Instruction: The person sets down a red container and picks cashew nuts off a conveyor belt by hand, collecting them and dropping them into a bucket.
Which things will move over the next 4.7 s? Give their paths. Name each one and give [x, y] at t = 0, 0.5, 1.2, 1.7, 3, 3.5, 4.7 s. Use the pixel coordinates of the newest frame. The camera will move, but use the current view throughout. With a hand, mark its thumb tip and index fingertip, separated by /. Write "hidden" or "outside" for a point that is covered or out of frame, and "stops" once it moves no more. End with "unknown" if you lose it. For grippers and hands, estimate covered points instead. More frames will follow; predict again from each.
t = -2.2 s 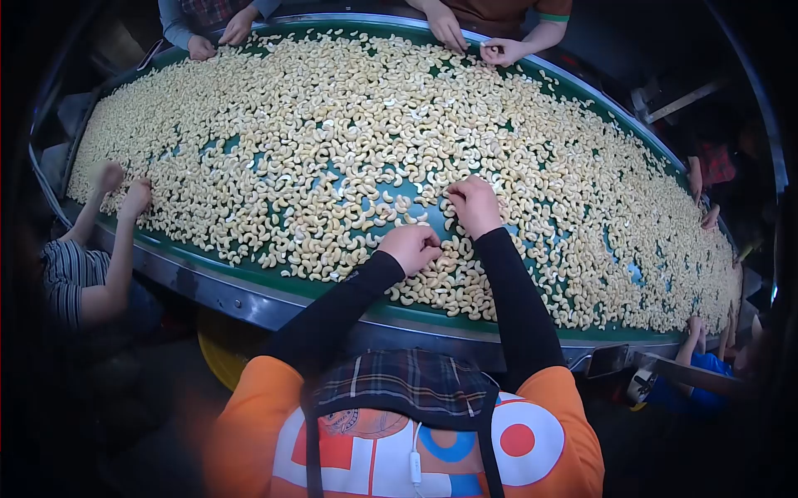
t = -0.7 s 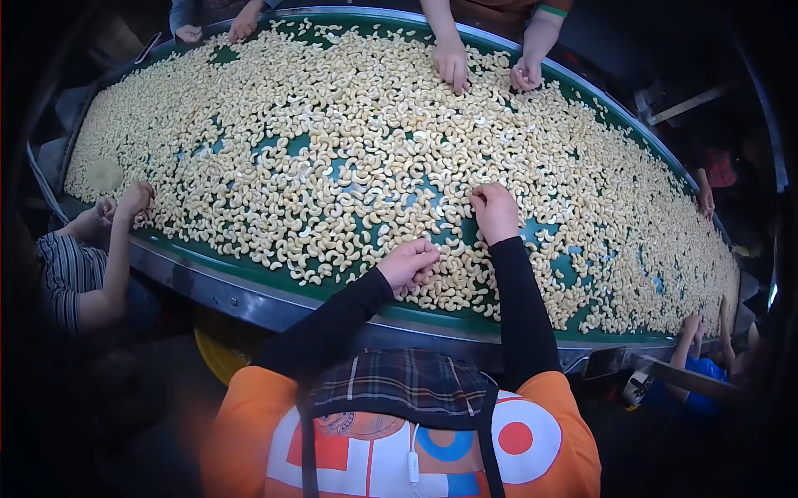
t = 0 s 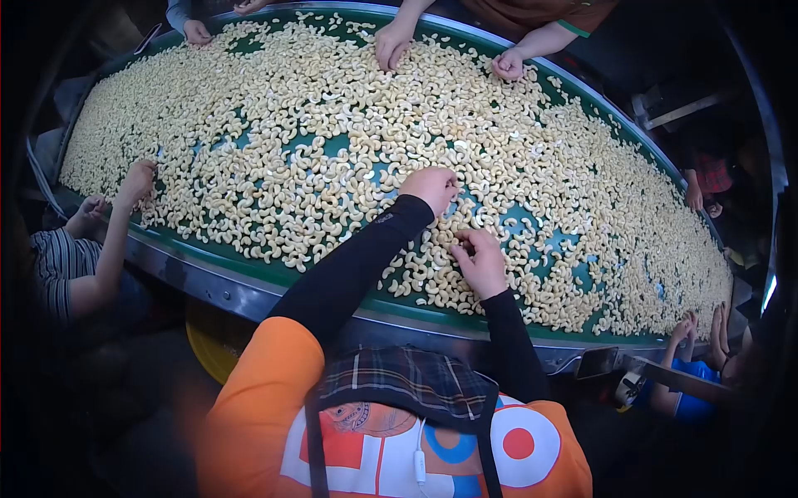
handful of cashew nuts: [407, 248] [365, 221] [327, 208] [303, 200] hidden hidden [156, 206]
left hand: [458, 188]/[452, 189] [376, 198]/[379, 207] [328, 188]/[323, 184] [298, 198]/[298, 203] [210, 193]/[212, 189] [223, 192]/[224, 190] [163, 185]/[163, 196]
right hand: [456, 248]/[461, 239] [410, 248]/[416, 225] [356, 209]/[360, 207] [349, 203]/[351, 198] [229, 197]/[227, 188] [239, 170]/[243, 166] [224, 134]/[228, 131]

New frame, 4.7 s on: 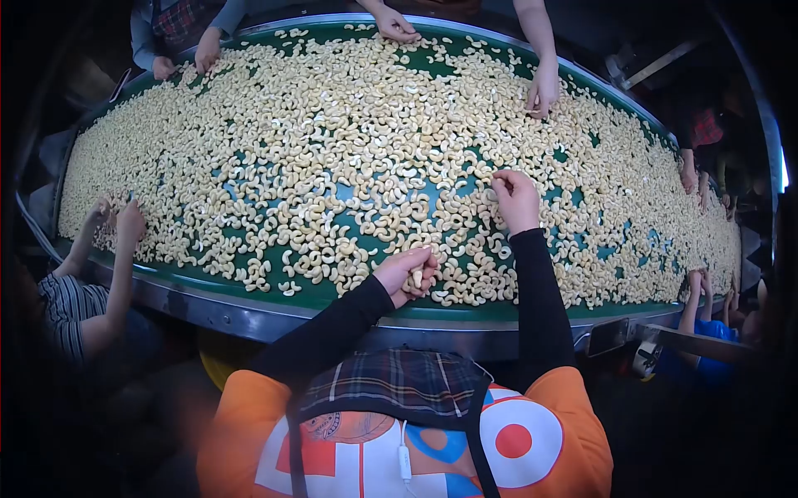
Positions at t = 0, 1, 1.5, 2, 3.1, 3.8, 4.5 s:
handful of cashew nuts: [418, 275] [260, 218] [277, 255] [240, 252] [204, 225] [175, 239] [107, 313]
left hand: [421, 246]/[434, 262] [276, 210]/[282, 217] [277, 225]/[290, 238] [248, 227]/[251, 237] [211, 220]/[217, 225] [179, 211]/[185, 222] [104, 306]/[108, 303]
right hand: [495, 182]/[497, 179] [378, 238]/[379, 228] [299, 238]/[304, 231] [122, 422]/[142, 423] [275, 186]/[278, 184] [209, 208]/[212, 201] [180, 206]/[181, 197]

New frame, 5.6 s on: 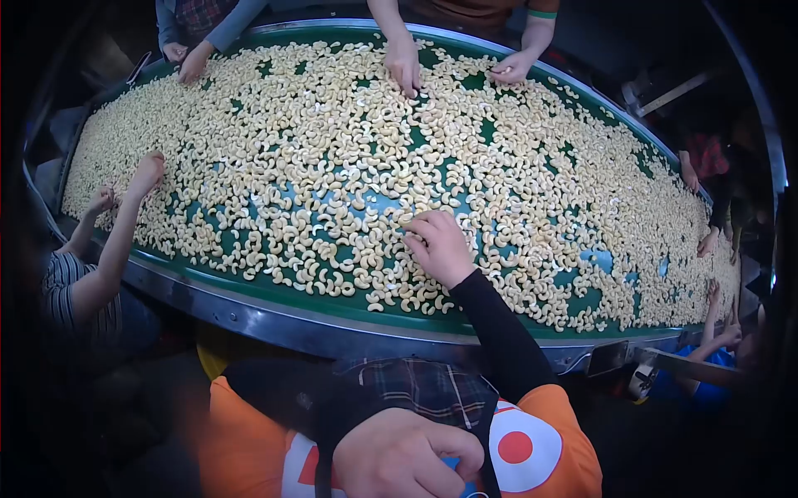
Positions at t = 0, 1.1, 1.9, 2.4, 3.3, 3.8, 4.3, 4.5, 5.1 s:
handful of cashew nuts: hidden hidden [263, 218] [257, 227] [203, 223] [179, 222] [168, 229] [160, 228] [155, 179]
left hand: outside [346, 246]/[355, 254] [267, 198]/[270, 209] [266, 217]/[266, 220] [230, 187]/[229, 185] [183, 203]/[188, 208] [173, 211]/[175, 216] [163, 209]/[165, 214] [157, 176]/[159, 178]
right hand: [411, 238]/[412, 225] [386, 242]/[391, 233] [303, 243]/[305, 223] [278, 237]/[280, 220] [238, 214]/[238, 199] [225, 184]/[225, 178] [275, 148]/[279, 142] [268, 168]/[273, 162] [156, 219]/[157, 214]

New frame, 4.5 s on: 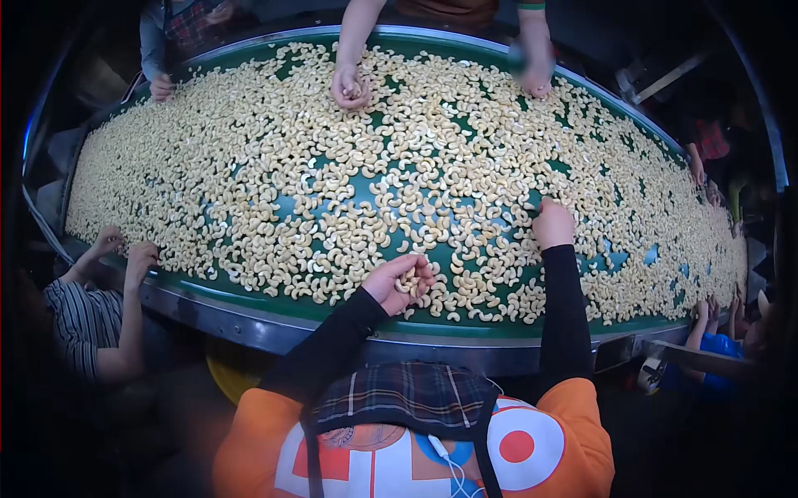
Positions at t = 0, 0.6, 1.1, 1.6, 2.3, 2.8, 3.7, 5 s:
handful of cashew nuts: [408, 284] [359, 208] [315, 260] [287, 220] [229, 264] [210, 260] [183, 256] [148, 248]
left hand: [408, 256]/[419, 265] [370, 204]/[365, 207] [327, 243]/[332, 250] [294, 221]/[293, 225] [232, 231]/[238, 244] [237, 222]/[235, 221] [186, 233]/[190, 242] [152, 239]/[157, 246]
right hand: [537, 214]/[540, 208] [387, 270]/[391, 262] [370, 214]/[375, 207] [323, 247]/[328, 240] [275, 245]/[278, 232] [244, 238]/[245, 224] [198, 231]/[200, 222] [202, 176]/[205, 172]

